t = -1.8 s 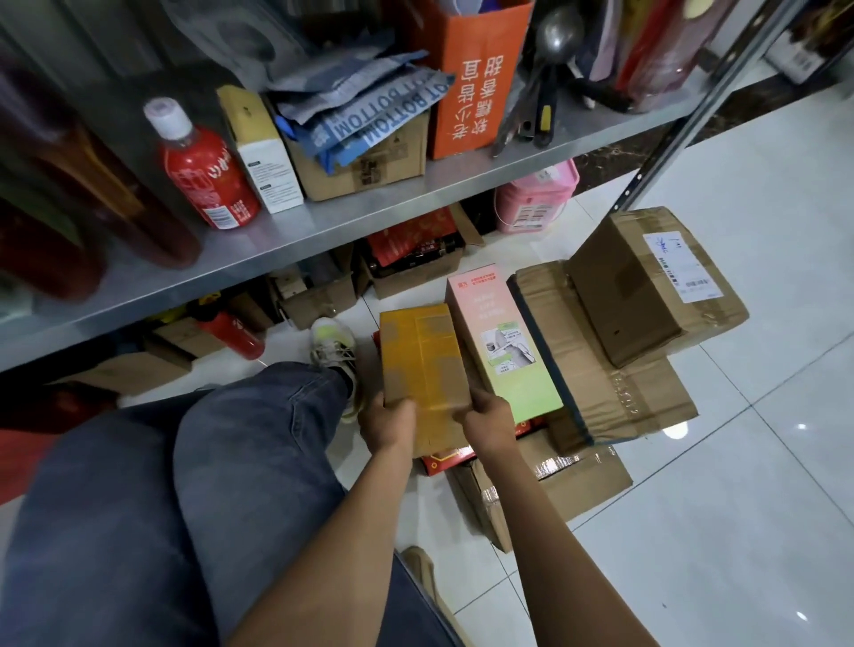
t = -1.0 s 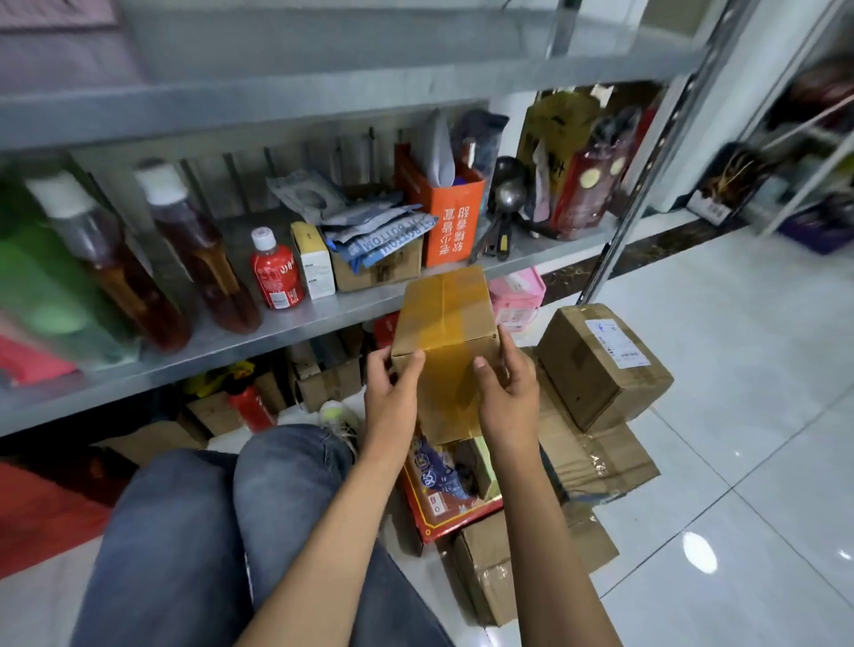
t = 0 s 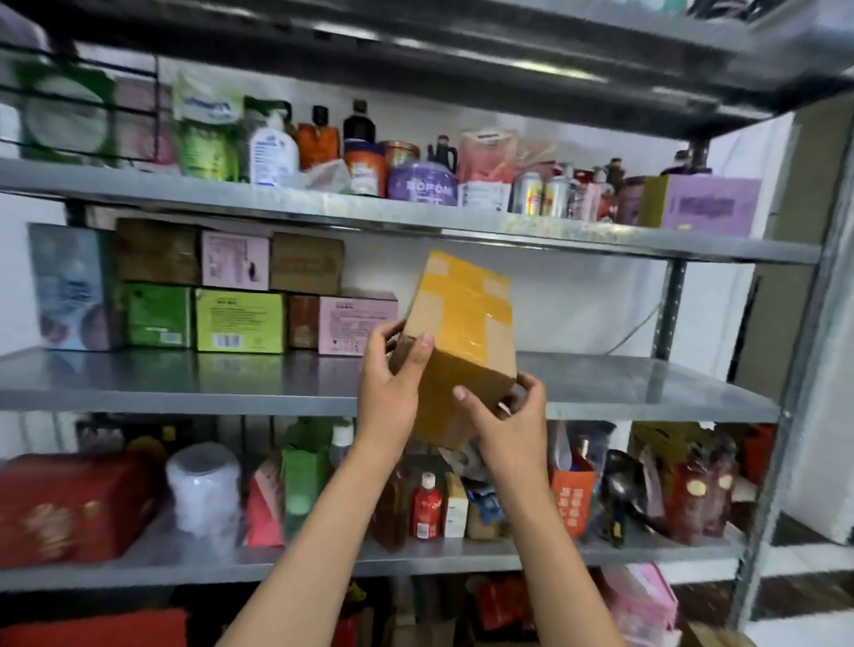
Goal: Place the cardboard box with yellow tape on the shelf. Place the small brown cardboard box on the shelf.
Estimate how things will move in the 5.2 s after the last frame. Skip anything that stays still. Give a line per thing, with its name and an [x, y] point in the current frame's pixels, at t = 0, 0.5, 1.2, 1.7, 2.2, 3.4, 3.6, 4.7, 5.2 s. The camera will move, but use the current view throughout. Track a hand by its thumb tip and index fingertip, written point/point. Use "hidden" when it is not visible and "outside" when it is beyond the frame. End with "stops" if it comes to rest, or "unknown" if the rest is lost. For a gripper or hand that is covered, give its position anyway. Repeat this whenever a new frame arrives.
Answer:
cardboard box with yellow tape: [458, 344] [420, 365] [429, 302] [391, 283] [381, 280] [375, 275] stops
left hand: [427, 332]/[415, 322] [406, 329]/[402, 310] [389, 283]/[386, 266] [354, 275]/[351, 247] [346, 269]/[350, 236] [346, 288]/[359, 251] [362, 307]/[374, 267] [583, 539]/[591, 478] outside/[597, 642]
right hand: [457, 388]/[505, 363] [432, 382]/[458, 379] [441, 314]/[455, 298] [411, 273]/[416, 261] [407, 271]/[399, 264] [395, 275]/[410, 266] [402, 293]/[413, 279] [616, 565]/[623, 552] outside

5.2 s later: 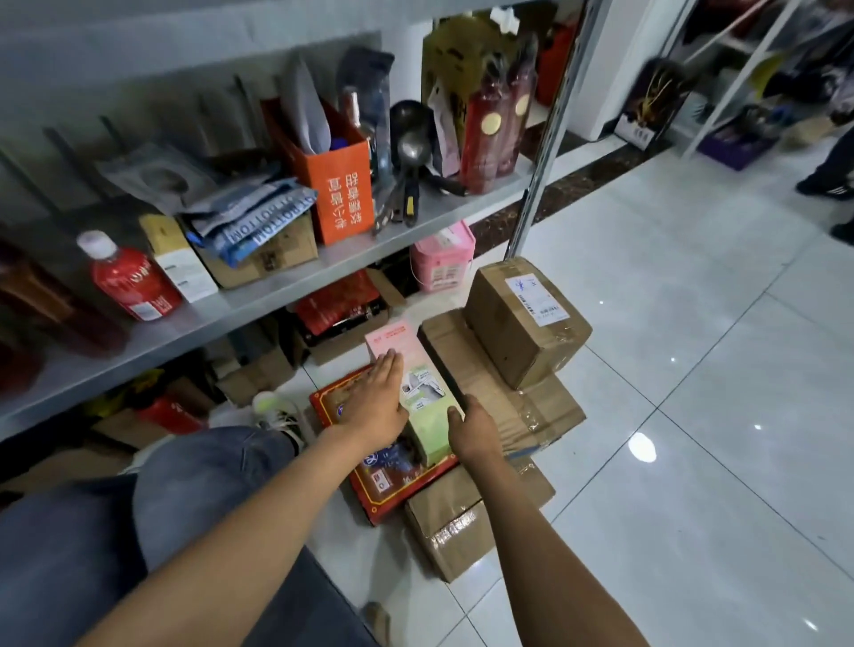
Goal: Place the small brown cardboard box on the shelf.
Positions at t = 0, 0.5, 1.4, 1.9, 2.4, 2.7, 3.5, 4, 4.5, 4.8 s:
small brown cardboard box with white label: [526, 320] [526, 320] [506, 295] [498, 218] outside outside outside outside outside outside
left hand: [403, 399]/[393, 343] [416, 406]/[406, 361] [442, 361]/[431, 338] [475, 268]/[450, 233] outside unknown
right hand: [451, 407]/[463, 397] [509, 349]/[531, 335] [532, 331]/[527, 349] [555, 271]/[528, 297] outside outside outside outside outside outside

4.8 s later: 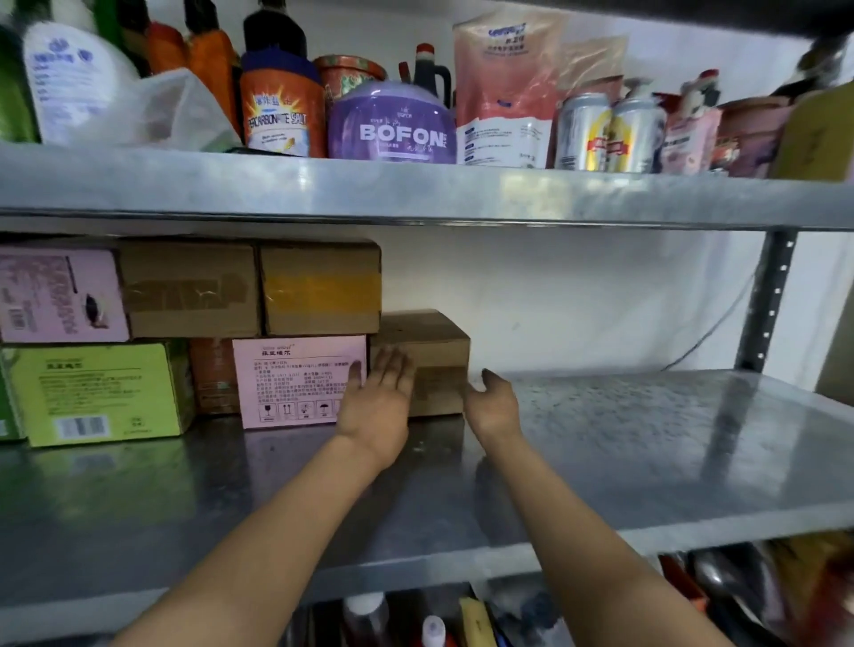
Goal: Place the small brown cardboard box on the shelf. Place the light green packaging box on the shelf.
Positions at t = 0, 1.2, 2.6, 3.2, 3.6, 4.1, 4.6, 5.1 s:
light green and pink packaging box: hidden outside outside outside hidden outside [554, 370] [517, 326]
left hand: [388, 405]/[408, 347] outside outside outside unknown
right hand: [463, 377]/[483, 372] outside outside unknown

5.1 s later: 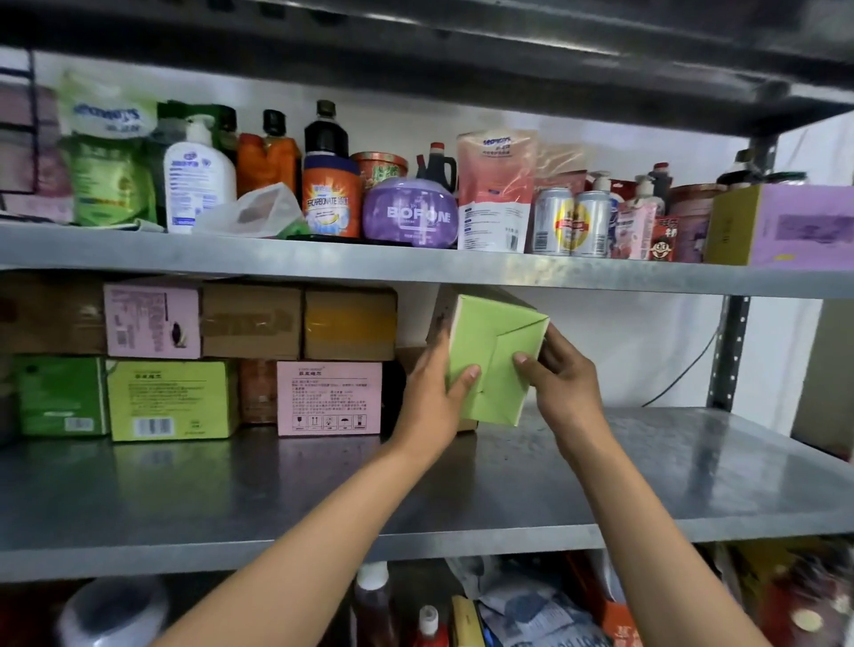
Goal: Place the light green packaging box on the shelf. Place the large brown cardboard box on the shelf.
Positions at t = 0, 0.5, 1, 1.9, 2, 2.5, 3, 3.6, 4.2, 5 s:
light green and pink packaging box: [486, 355] [442, 337] [423, 335] stops
left hand: [477, 364]/[454, 325] [430, 332]/[425, 336] [413, 360]/[405, 310] [427, 430]/[418, 376] [448, 450]/[450, 394] [662, 629]/[654, 548] outside outside outside outside
right hand: [516, 358]/[527, 313] [471, 327]/[463, 307] [444, 330]/[436, 318] [484, 432]/[491, 399] [509, 448]/[517, 408] outside/[778, 627] outside outside outside outside

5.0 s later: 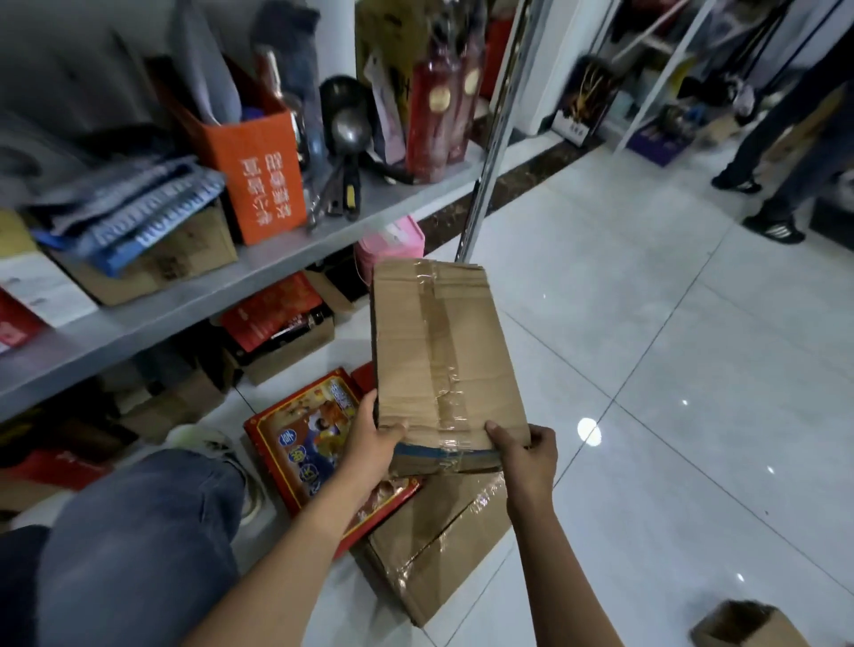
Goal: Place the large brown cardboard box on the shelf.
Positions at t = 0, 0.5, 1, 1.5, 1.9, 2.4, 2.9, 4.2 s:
large brown cardboard box with blue edge: [443, 363] [633, 282] hidden hidden hidden hidden outside hidden
left hand: [407, 425]/[383, 389] [488, 351]/[423, 267] unknown
right hand: [491, 426]/[517, 429] [623, 376]/[659, 386] unknown

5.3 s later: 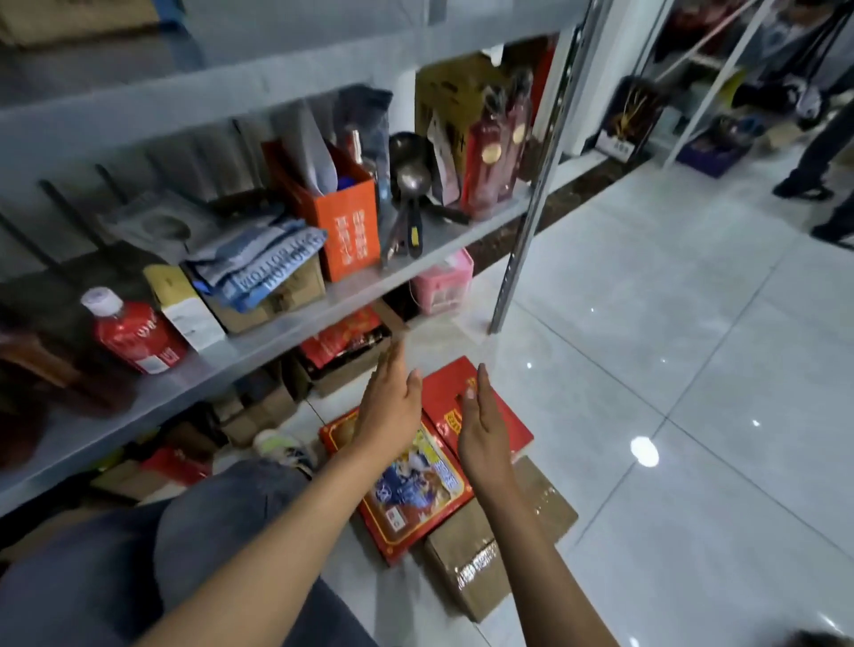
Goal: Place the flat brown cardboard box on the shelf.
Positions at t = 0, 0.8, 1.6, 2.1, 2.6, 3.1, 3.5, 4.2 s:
flat brown cardboard box with clear tape: [496, 540] [496, 540] [504, 523] [504, 547] [528, 447] [348, 329] hidden hidden
left hand: [416, 368]/[399, 336] [464, 524]/[465, 509] [444, 545]/[446, 527] [472, 554]/[462, 538] [484, 497]/[465, 478] [393, 485]/[332, 394] outside unknown
right hand: [470, 386]/[483, 361] [497, 558]/[497, 561] [500, 571]/[503, 580] [522, 569]/[539, 581] [557, 485]/[574, 465] [471, 425]/[488, 307] unknown

